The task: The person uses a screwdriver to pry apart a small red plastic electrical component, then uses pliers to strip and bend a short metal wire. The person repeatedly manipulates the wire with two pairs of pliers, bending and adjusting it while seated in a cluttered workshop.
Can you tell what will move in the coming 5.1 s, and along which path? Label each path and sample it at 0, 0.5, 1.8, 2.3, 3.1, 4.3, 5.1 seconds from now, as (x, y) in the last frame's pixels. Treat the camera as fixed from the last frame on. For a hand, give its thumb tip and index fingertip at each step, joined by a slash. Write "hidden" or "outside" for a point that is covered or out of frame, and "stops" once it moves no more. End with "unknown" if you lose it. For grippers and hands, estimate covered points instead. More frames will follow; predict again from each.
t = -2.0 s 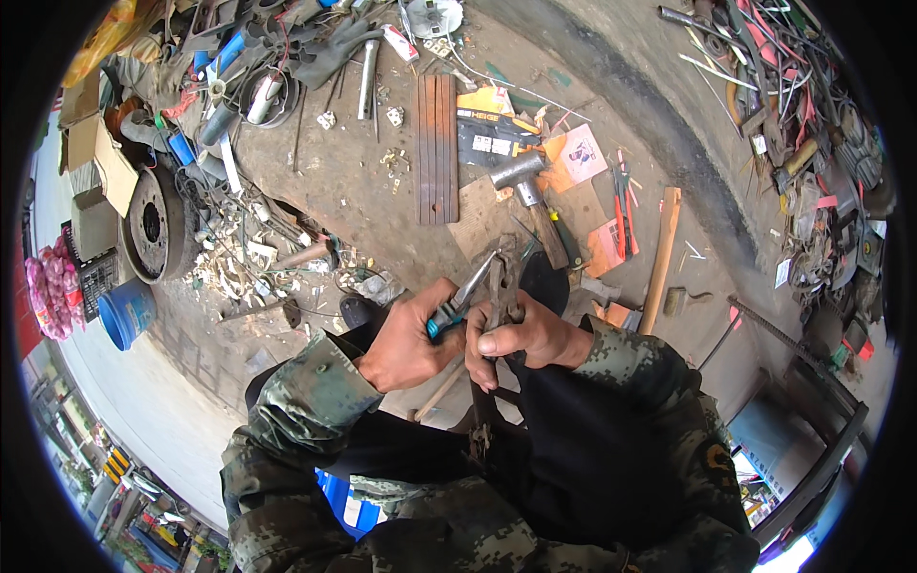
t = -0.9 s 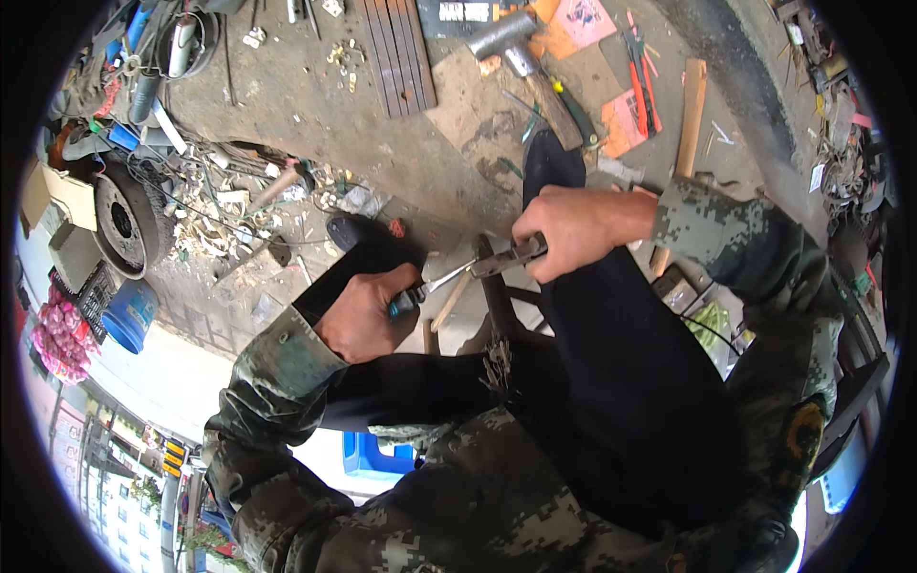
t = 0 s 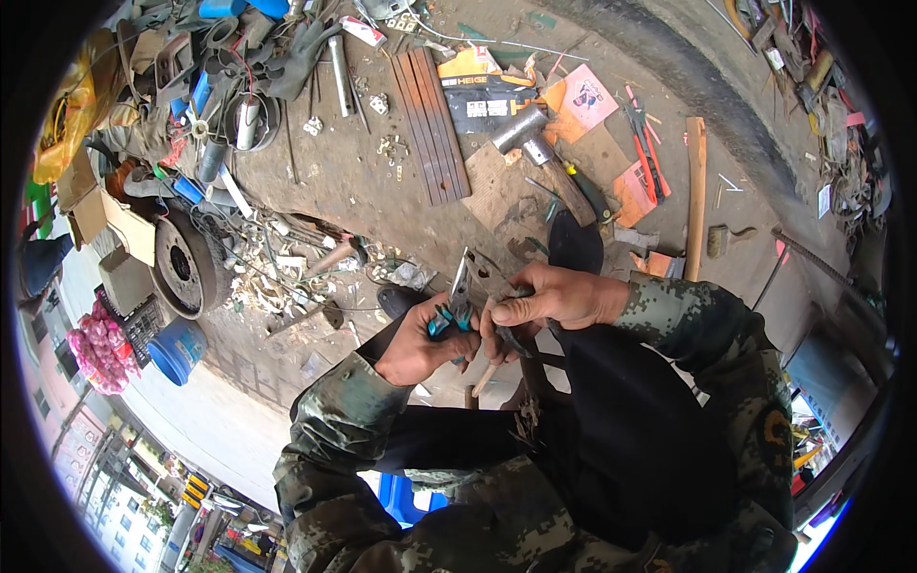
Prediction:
needle-nose pliers with teal handles: (457, 305) (447, 315) (410, 259) (424, 268) (424, 269) (426, 263) (426, 258)
dark combination pliers: (504, 297) (528, 277) (511, 285) (507, 275) (512, 272) (515, 252) (510, 248)
short metal wire piece: (468, 251) (483, 276) (439, 206) (458, 222) (462, 228) (460, 216) (458, 234)
left hand: (473, 348)/(475, 324) (452, 350)/(462, 328) (418, 278)/(412, 271) (426, 285)/(421, 278) stops
right hand: (496, 312)/(488, 334) (547, 296)/(565, 286) (523, 322)/(504, 326) (524, 308)/(508, 317) (519, 301)/(511, 311) (524, 273)/(505, 280) (525, 265)/(515, 229)

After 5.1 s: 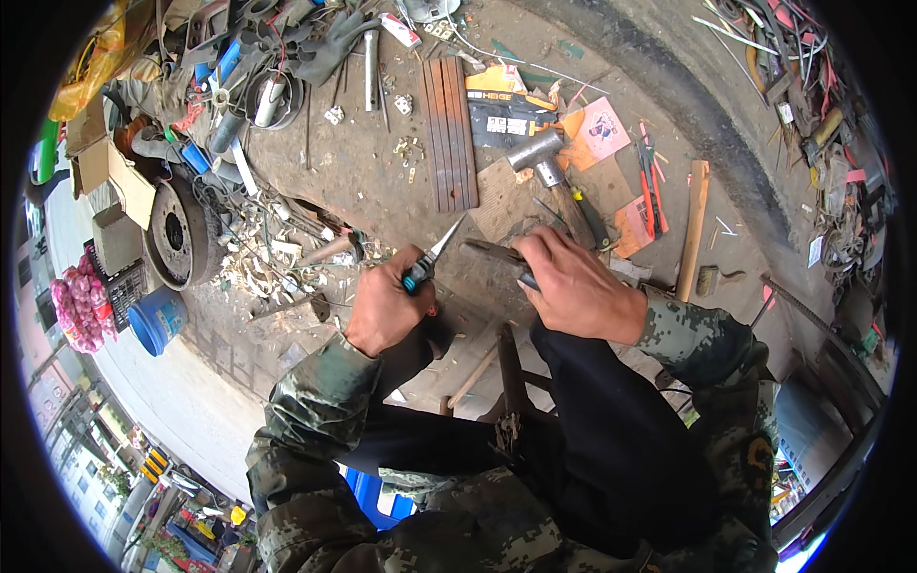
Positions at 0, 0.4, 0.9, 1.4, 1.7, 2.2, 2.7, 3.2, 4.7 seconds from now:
dark combination pliers: (513, 261) (525, 258) (524, 249) (521, 247) (519, 251) (520, 251) (521, 247) stops
short metal wire piece: (466, 241) (473, 223) stops
left hand: (424, 286)/(421, 278) (438, 264)/(440, 257) (443, 278)/(445, 272) (445, 286)/(437, 282) (442, 288)/(433, 280) (440, 287)/(429, 271) stops
right hand: (525, 280)/(520, 243) (522, 291)/(511, 288) (519, 283)/(517, 275) (515, 276)/(518, 264) (514, 282)/(518, 274) (513, 281)/(511, 277) (518, 276)/(515, 268) (525, 260)/(525, 244) (535, 256)/(538, 244)

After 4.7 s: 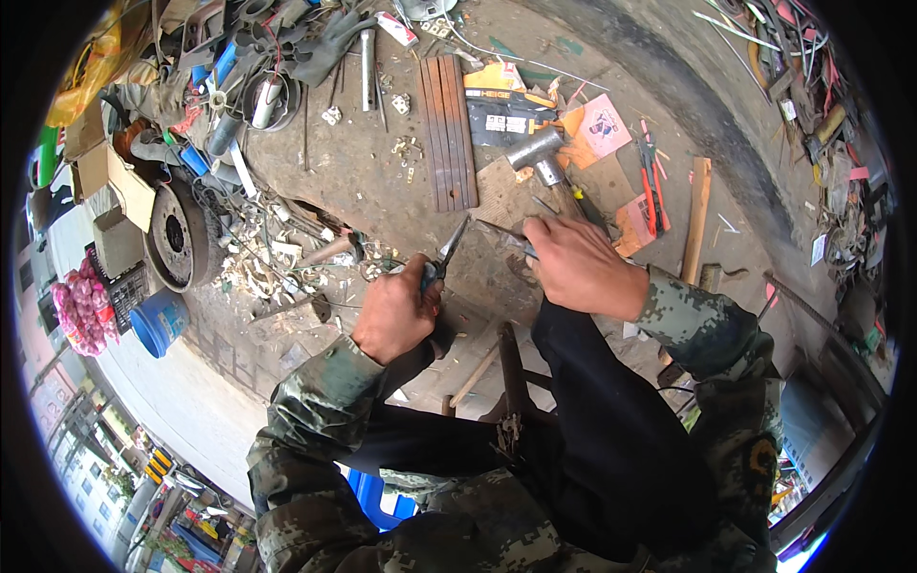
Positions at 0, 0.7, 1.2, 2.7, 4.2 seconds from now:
needle-nose pliers with teal handles: (438, 264) (435, 263) (435, 267) (447, 254) (421, 246)
dark combination pliers: (519, 242) (513, 254) (515, 265) (512, 169) (519, 260)
short metal wire piece: (470, 216) (464, 209) (470, 219) (485, 195) (450, 185)
left hand: (434, 287)/(424, 273) (436, 282)/(427, 269) (434, 284)/(429, 265) (452, 283)/(442, 264) (439, 265)/(440, 259)
right hand: (536, 256)/(538, 244) (521, 267)/(500, 281) (512, 287)/(498, 297) (488, 204)/(495, 186) (520, 291)/(504, 299)

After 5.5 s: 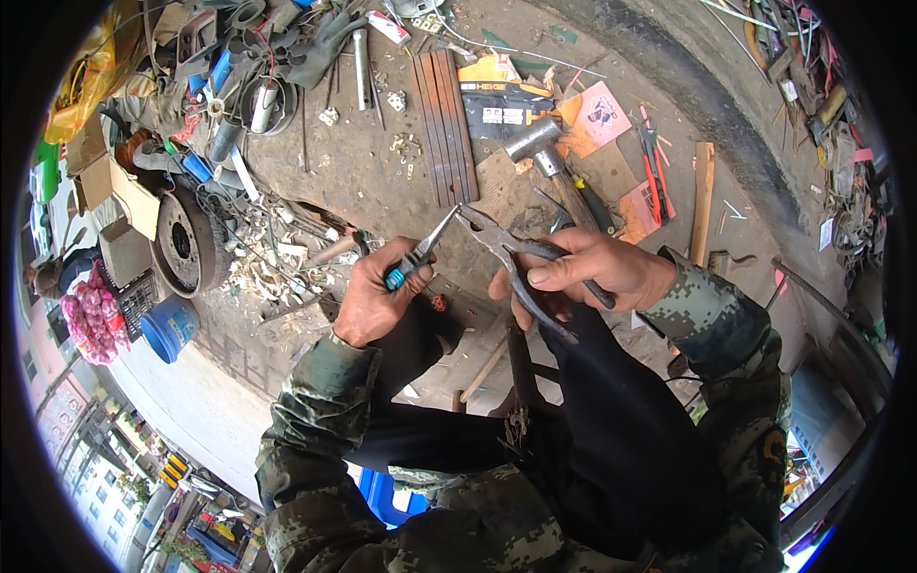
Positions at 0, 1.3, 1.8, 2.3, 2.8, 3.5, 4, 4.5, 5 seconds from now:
needle-nose pliers with teal handles: (415, 256) (419, 251) (420, 253) (419, 250) (421, 251) (423, 252) (420, 250) (437, 256) (454, 261)
dark combination pliers: (513, 252) (509, 244) (516, 240) (517, 244) (513, 241) (513, 241) (560, 188) (593, 167) (593, 167)
short metal wire piece: (458, 206) (457, 198) (459, 198) (455, 194) (456, 197) (453, 198) (446, 188) (474, 202) (505, 170)
left hand: (435, 270)/(430, 264) (433, 267)/(424, 268) (435, 268)/(428, 267) (434, 265)/(428, 266) (435, 266)/(429, 266) (438, 270)/(432, 269) (436, 265)/(434, 268) (454, 273)/(451, 272) (463, 277)/(472, 272)
right hand: (528, 278)/(503, 292) (525, 264)/(496, 278) (521, 269)/(512, 264) (528, 263)/(506, 272) (528, 258)/(498, 275) (516, 264)/(500, 266) (565, 212)/(577, 194) (502, 221)/(500, 185) (508, 183)/(504, 179)

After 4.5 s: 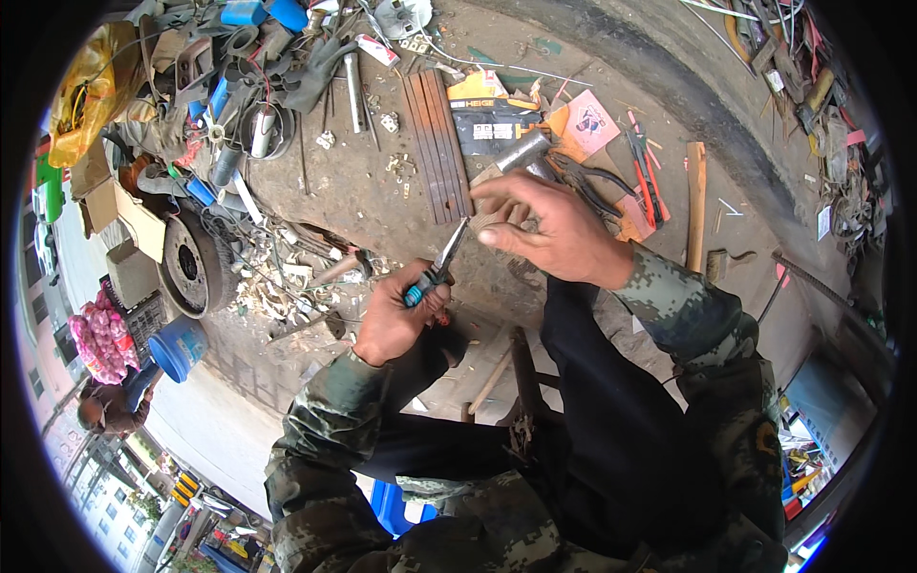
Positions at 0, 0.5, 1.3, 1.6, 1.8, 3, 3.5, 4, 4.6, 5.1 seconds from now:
needle-nose pliers with teal handles: (434, 272) (452, 276) (425, 250) (423, 251) (420, 249) (450, 257) (458, 262) stops
short metal wire piece: (467, 218) (494, 186) (460, 271) (457, 270) (454, 266) (478, 206) (473, 209) (475, 211) stops
left hand: (451, 288)/(448, 287) (460, 291)/(469, 285) (452, 267)/(454, 256) (449, 267)/(448, 257) (446, 266)/(445, 256) (461, 273)/(466, 261) (461, 279)/(460, 276) (461, 283)/(446, 278) (471, 287)/(464, 280) (470, 288)/(459, 284)
right hand: (492, 235)/(490, 201) (497, 199)/(494, 195) (471, 277)/(478, 264) (467, 276)/(475, 267) (466, 275)/(474, 266) (487, 212)/(488, 212) (483, 211)/(483, 214) (481, 216)/(485, 220) (483, 216)/(487, 221) (491, 214)/(492, 229)

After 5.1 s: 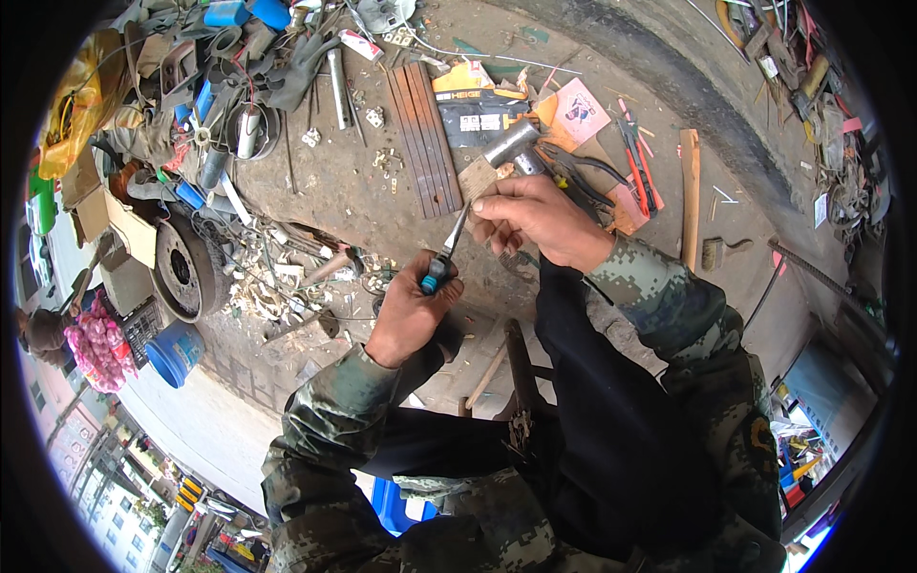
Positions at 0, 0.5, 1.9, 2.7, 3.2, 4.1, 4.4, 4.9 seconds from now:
needle-nose pliers with teal handles: (441, 261) (441, 264) (424, 245) (384, 232) (389, 245) (393, 253) (397, 258) (404, 250)
dark combination pliers: (575, 166) (575, 166) (590, 169) (517, 228) (472, 253) (475, 255) (484, 259) (494, 214)
short metal wire piece: (470, 203) (472, 212) hidden (404, 162) (416, 182) (423, 199) (431, 204) (435, 193)
left hand: (460, 283)/(450, 279) (451, 281)/(443, 282) (445, 265)/(441, 257) (406, 253)/(402, 249) (410, 266)/(404, 262) (416, 273)/(407, 269) (418, 272)/(404, 269) (420, 264)/(408, 268)
right hand: (479, 207)/(481, 222) (478, 220)/(480, 226) (601, 199)/(599, 157) (524, 255)/(510, 261) (488, 291)/(475, 306) (490, 292)/(472, 308) (492, 291)/(487, 307) (518, 239)/(522, 214)

